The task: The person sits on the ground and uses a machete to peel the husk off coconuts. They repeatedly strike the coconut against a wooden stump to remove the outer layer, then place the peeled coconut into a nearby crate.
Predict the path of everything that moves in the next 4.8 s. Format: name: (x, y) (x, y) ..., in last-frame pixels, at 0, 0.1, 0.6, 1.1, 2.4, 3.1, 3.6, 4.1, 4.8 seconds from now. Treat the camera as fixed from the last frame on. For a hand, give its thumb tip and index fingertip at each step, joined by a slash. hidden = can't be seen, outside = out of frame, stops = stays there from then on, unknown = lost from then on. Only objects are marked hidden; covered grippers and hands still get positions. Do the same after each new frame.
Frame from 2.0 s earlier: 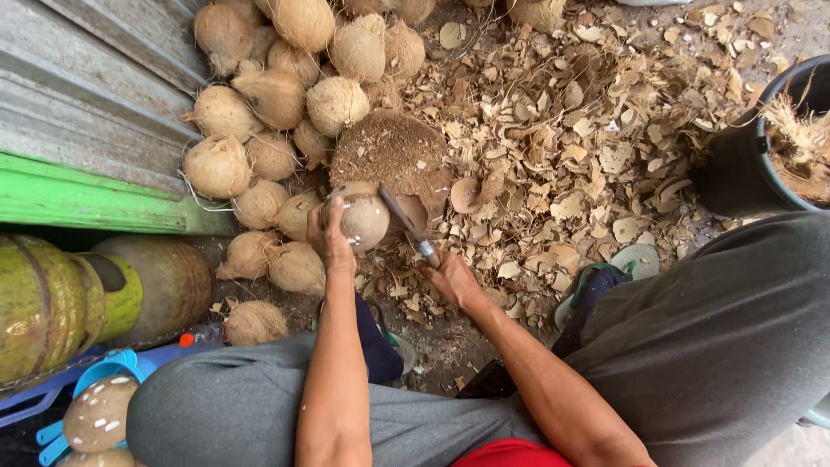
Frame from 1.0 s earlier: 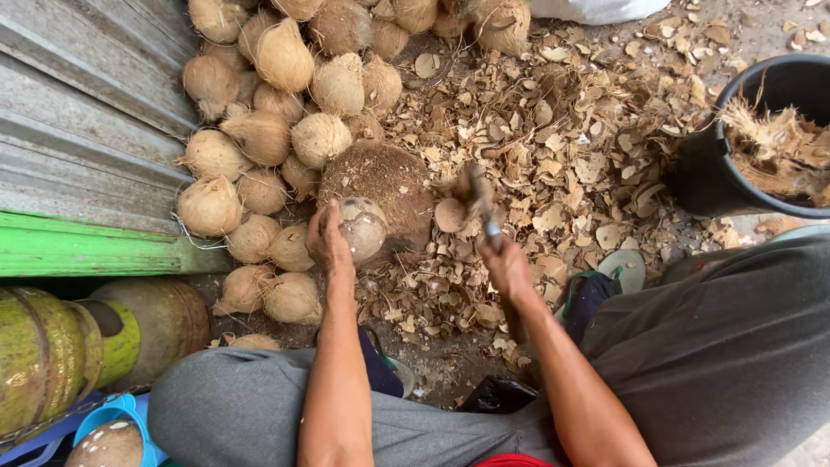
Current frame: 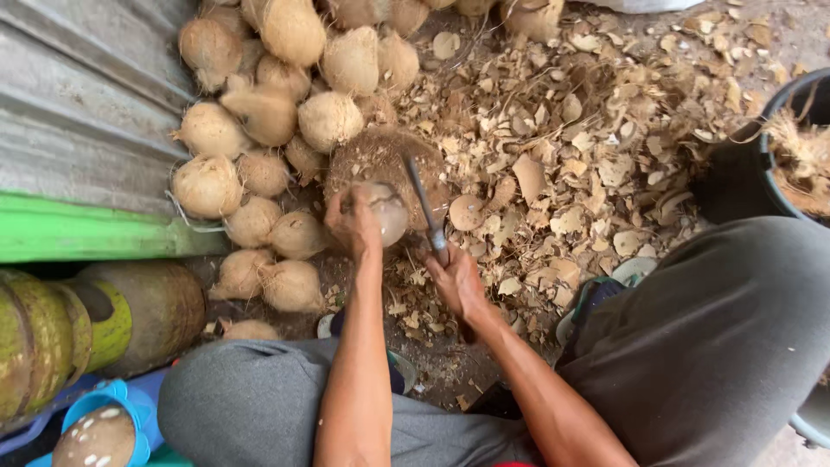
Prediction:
machete with wooden handle: (434, 233) (432, 214) (422, 237) (421, 236) (443, 264) (453, 236) (446, 229) (446, 249) (439, 246)
round brown coconut with white nicks: (376, 215) (375, 203) (374, 211) (369, 214) (361, 233) (382, 226) (386, 210) (385, 227) (388, 216)
left hand: (347, 179)/(355, 186) (350, 180)/(359, 190) (349, 177)/(349, 183) (347, 181)/(352, 190) (356, 200)/(336, 196) (364, 189)/(369, 198) (371, 173)/(374, 184) (373, 167)/(380, 177) (373, 169)/(379, 185)
right hand: (424, 247)/(427, 262) (422, 247)/(427, 264) (421, 242)/(421, 254) (415, 255)/(422, 269) (436, 279)/(446, 286) (441, 260)/(453, 271) (436, 247)/(441, 262) (436, 246)/(437, 251) (430, 255)/(434, 265)

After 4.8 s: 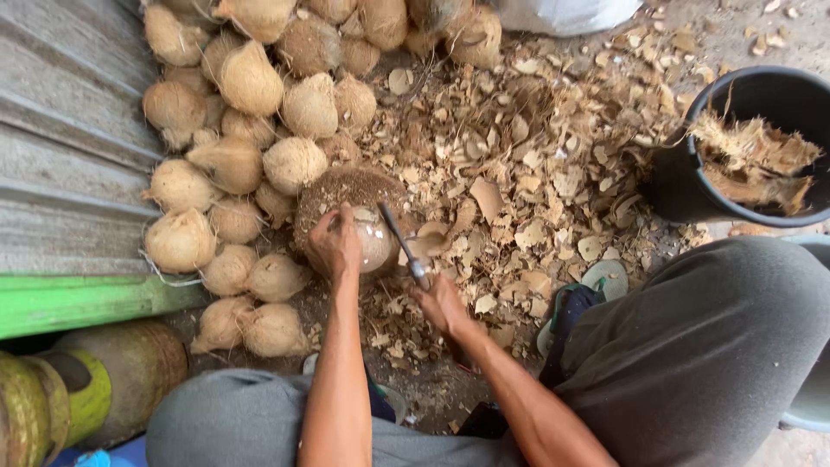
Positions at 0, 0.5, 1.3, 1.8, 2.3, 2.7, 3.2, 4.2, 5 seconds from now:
machete with wooden handle: (414, 265) (416, 250) (409, 260) (411, 258) (412, 269) (434, 271) (432, 248) (433, 244) (420, 281)
round brown coconut with white nicks: (362, 240) (344, 217) (356, 233) (356, 237) (358, 238) (365, 249) (371, 237) (377, 230) (363, 261)
left hand: (343, 198)/(351, 212) (357, 218)/(316, 211) (350, 202)/(331, 208) (346, 201)/(333, 208) (353, 214)/(330, 218) (357, 228)/(330, 226) (348, 212)/(350, 214) (365, 204)/(361, 211) (333, 223)/(332, 221)
right hand: (406, 274)/(411, 284) (415, 281)/(424, 290) (409, 276)/(407, 284) (408, 273)/(413, 283) (410, 284)/(417, 280) (428, 298)/(443, 311) (424, 282)/(437, 295) (421, 267)/(427, 281) (417, 295)/(425, 300)

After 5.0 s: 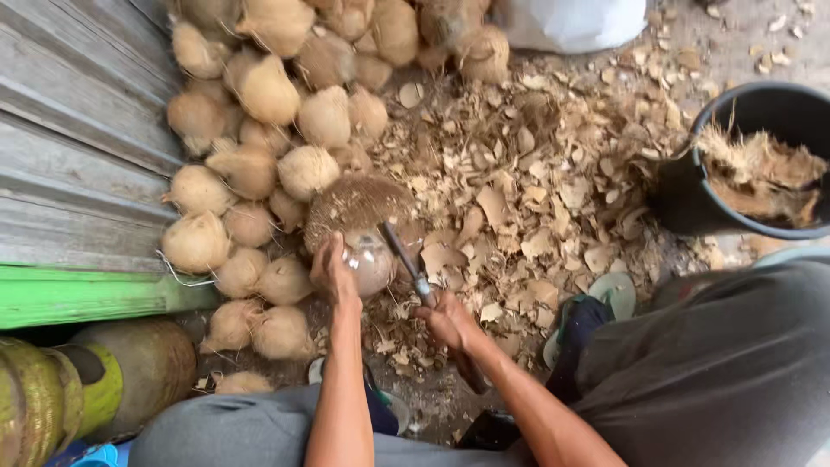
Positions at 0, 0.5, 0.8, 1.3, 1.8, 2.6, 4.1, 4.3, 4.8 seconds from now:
machete with wooden handle: (420, 283) (415, 262) (411, 262) (411, 277) (412, 268) (413, 276) (406, 278) (409, 268) (427, 282)
left hand: (334, 226)/(333, 224) (341, 235)/(341, 228) (340, 230)/(343, 234) (342, 225)/(342, 225) (335, 228)/(335, 228) (331, 232)/(315, 254) (342, 224)/(352, 233) (346, 225)/(356, 233) (339, 228)/(342, 233)
right hand: (417, 297)/(425, 302) (407, 291)/(411, 300) (402, 289)/(412, 300) (406, 290)/(413, 301) (408, 291)/(420, 304) (410, 304)/(421, 310) (422, 296)/(423, 299) (424, 289)/(424, 294) (428, 292)/(429, 288)

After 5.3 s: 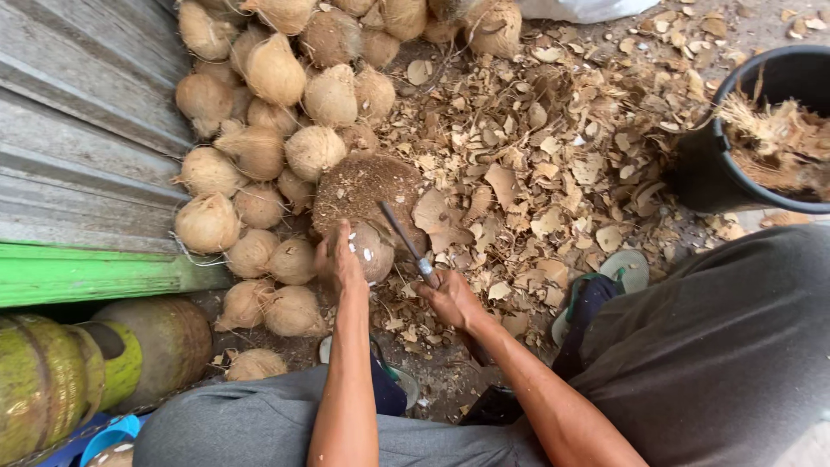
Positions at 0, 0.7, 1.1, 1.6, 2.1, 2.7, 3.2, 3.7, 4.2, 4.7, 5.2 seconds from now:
machete with wooden handle: (423, 263) (418, 254) (430, 245) (435, 243) (432, 236) (441, 251) (530, 193) (459, 241) (454, 251) (449, 236) (478, 257)
round brown coconut with white nicks: (362, 253) (366, 243) (362, 252) (215, 277) outside hidden hidden hidden hidden hidden hidden
pear-shaped fibrous coconut: (255, 150) (255, 150) (255, 150) (255, 150) (255, 150) (255, 150) (255, 150) (255, 150) (243, 105) (311, 187) (340, 199)
left hand: (344, 220)/(340, 227) (346, 213)/(347, 222) (355, 218)/(338, 229) (158, 302)/(159, 266) outside outside (136, 195)/(122, 187) (271, 154)/(242, 96) (265, 134)/(242, 76) (333, 188)/(293, 165) (367, 189)/(312, 181)
right hand: (415, 285)/(434, 296) (428, 276)/(429, 282) (427, 273)/(433, 276) (431, 269)/(445, 277) (429, 264)/(443, 271) (452, 274)/(462, 283) (505, 220)/(519, 239) (456, 260)/(459, 265) (456, 271)/(457, 265) (439, 254)/(453, 268) (499, 255)/(512, 256)

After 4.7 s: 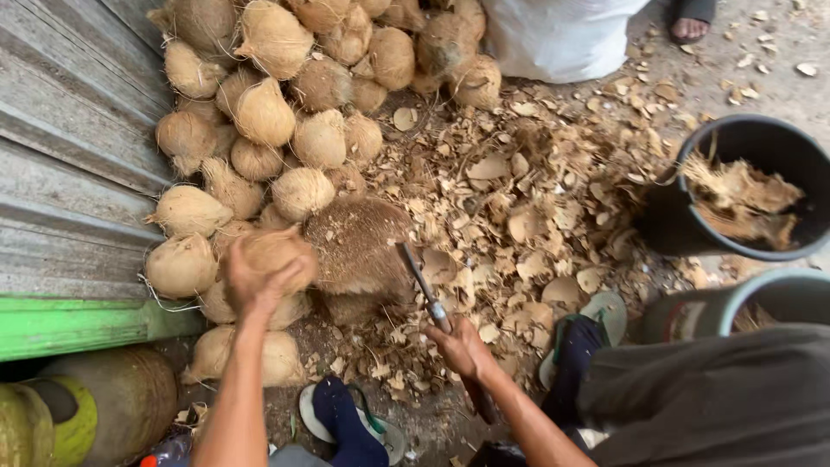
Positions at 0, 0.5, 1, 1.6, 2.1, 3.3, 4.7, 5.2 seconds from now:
machete with wooden handle: (436, 309) (464, 327) (498, 225) (546, 229) (482, 317) (511, 297) (423, 323) (443, 305)
pear-shaped fibrous coconut: (274, 261) (311, 273) (322, 274) (318, 270) (319, 264) (355, 303) (353, 300) (357, 286)
left hand: (303, 263)/(253, 236) (345, 263)/(277, 256) (349, 262)/(295, 247) (346, 255)/(294, 244) (345, 253)/(293, 245) (384, 305)/(304, 268) (317, 275)/(326, 288) (384, 299)/(330, 253)
right hand: (427, 330)/(442, 345) (487, 324)/(500, 323) (509, 224)/(514, 221) (555, 240)/(556, 242) (490, 335)/(514, 334) (491, 322)/(493, 318) (422, 349)/(425, 354) (430, 332)/(439, 345)

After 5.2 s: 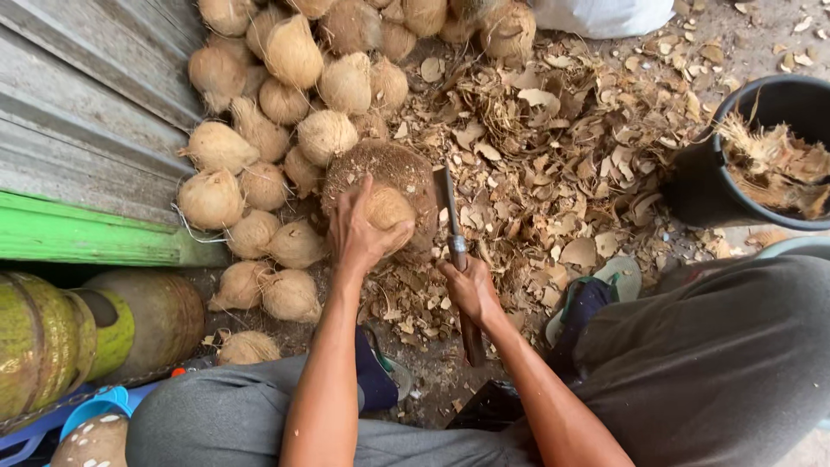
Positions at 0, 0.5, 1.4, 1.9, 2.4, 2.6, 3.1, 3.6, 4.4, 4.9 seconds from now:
machete with wooden handle: (456, 241) (454, 241) (448, 243) (433, 255) (436, 275) (464, 243) (472, 236) (438, 244) (472, 217) (475, 248)
pear-shaped fibrous coconut: (380, 217) (373, 231) (373, 226) (376, 220) (378, 230) (390, 227) (397, 216) (382, 211) (371, 224) (369, 225)
left hand: (402, 229)/(357, 181) (372, 201)/(340, 195) (344, 201)/(346, 207) (369, 198)/(343, 199) (369, 198)/(349, 198) (390, 200)/(371, 192) (389, 196)/(370, 187) (373, 192)/(357, 197) (351, 201)/(356, 206) (348, 208)/(338, 201)
right hand: (442, 264)/(449, 277) (439, 258)/(449, 273) (423, 263)/(426, 275) (420, 277)/(431, 289) (431, 281)/(441, 292) (443, 266)/(453, 282) (444, 259)/(453, 276) (429, 271)/(435, 281) (463, 238)/(474, 254) (401, 236)/(399, 192)

